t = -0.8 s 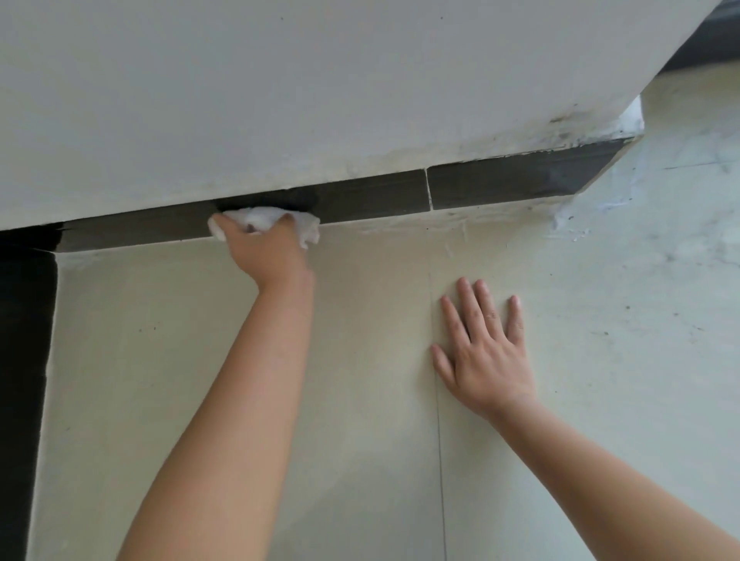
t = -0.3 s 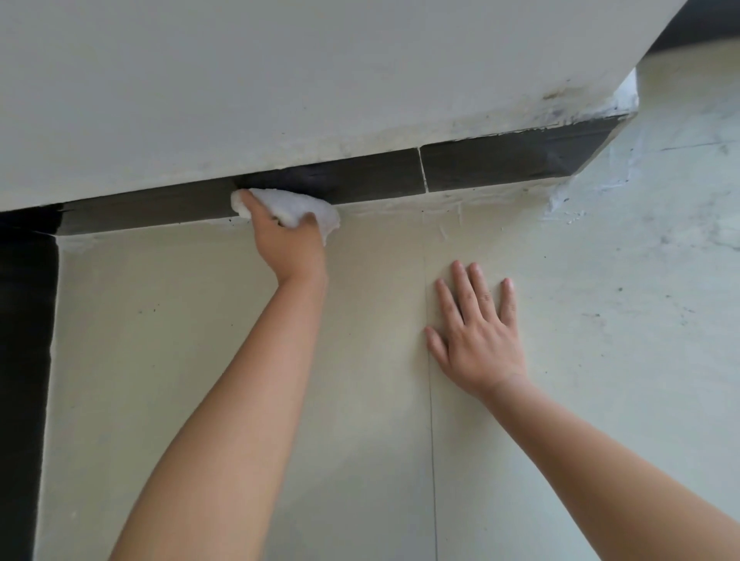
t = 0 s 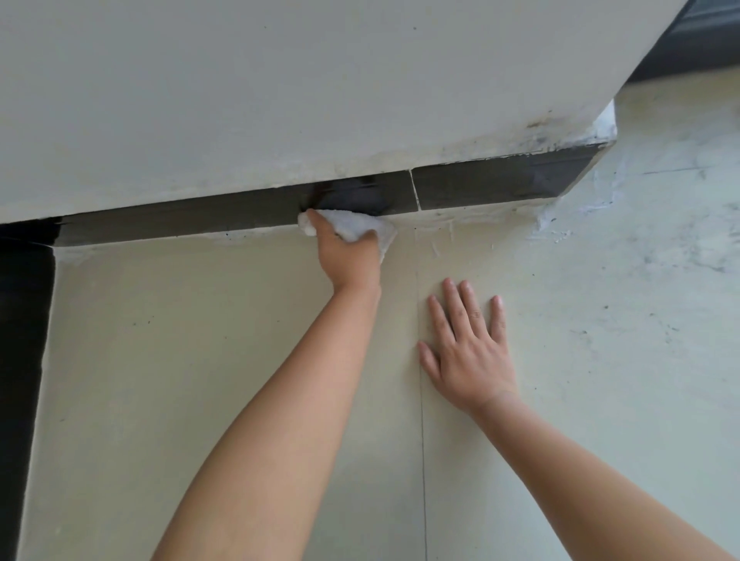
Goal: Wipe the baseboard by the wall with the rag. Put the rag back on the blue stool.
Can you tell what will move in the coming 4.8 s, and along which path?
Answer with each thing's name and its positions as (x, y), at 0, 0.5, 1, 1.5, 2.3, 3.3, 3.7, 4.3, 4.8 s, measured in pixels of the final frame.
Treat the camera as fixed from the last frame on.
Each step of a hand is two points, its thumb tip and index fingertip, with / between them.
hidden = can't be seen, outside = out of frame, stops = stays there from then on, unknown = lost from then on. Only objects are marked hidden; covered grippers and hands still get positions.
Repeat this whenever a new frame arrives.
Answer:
white rag: (350, 228) (379, 225) (390, 222) (321, 208) (298, 262) hidden hidden hidden hidden
left hand: (370, 231)/(310, 210) (394, 232)/(333, 209) (404, 231)/(340, 205) (339, 215)/(268, 187) (307, 273)/(257, 222) unknown

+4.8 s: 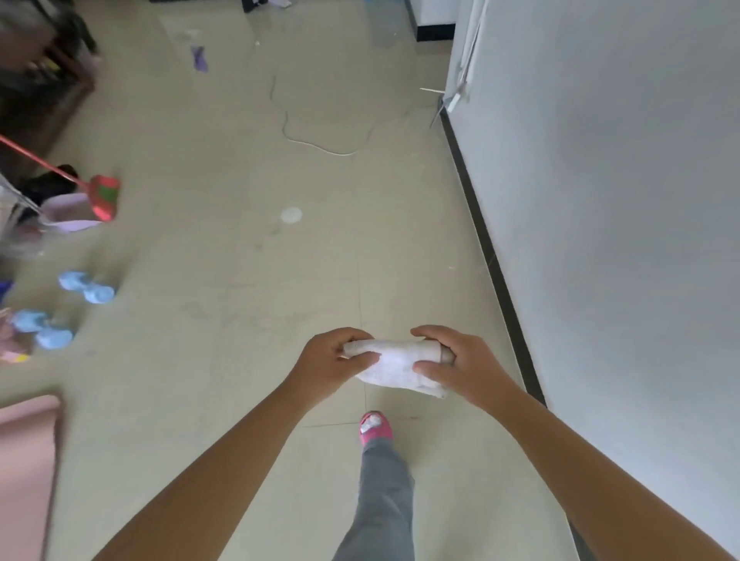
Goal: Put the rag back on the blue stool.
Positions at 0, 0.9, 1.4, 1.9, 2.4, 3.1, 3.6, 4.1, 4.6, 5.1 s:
white rag: (397, 364) (379, 36) outside outside outside outside outside outside outside outside
left hand: (374, 356)/(380, 350) (368, 36)/(371, 30) outside outside outside outside outside outside outside outside
right hand: (415, 367)/(405, 334) (385, 35)/(379, 34) outside outside outside outside outside outside outside outside

